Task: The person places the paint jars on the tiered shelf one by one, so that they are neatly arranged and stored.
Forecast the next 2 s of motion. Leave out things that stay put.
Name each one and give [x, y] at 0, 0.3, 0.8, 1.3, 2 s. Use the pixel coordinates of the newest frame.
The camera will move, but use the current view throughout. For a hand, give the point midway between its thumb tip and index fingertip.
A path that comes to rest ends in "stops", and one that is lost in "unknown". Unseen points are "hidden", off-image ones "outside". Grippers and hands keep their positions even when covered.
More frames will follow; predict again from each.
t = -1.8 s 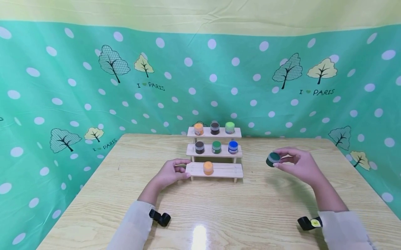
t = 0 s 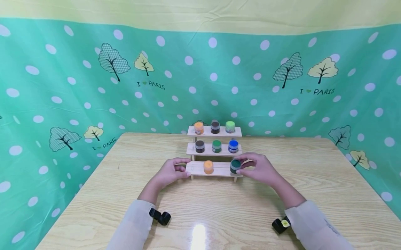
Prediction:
dark green paint jar: [236, 166] [231, 166] [227, 167] stops
right hand: [234, 167] [229, 166] [226, 168] [226, 168] [239, 165]

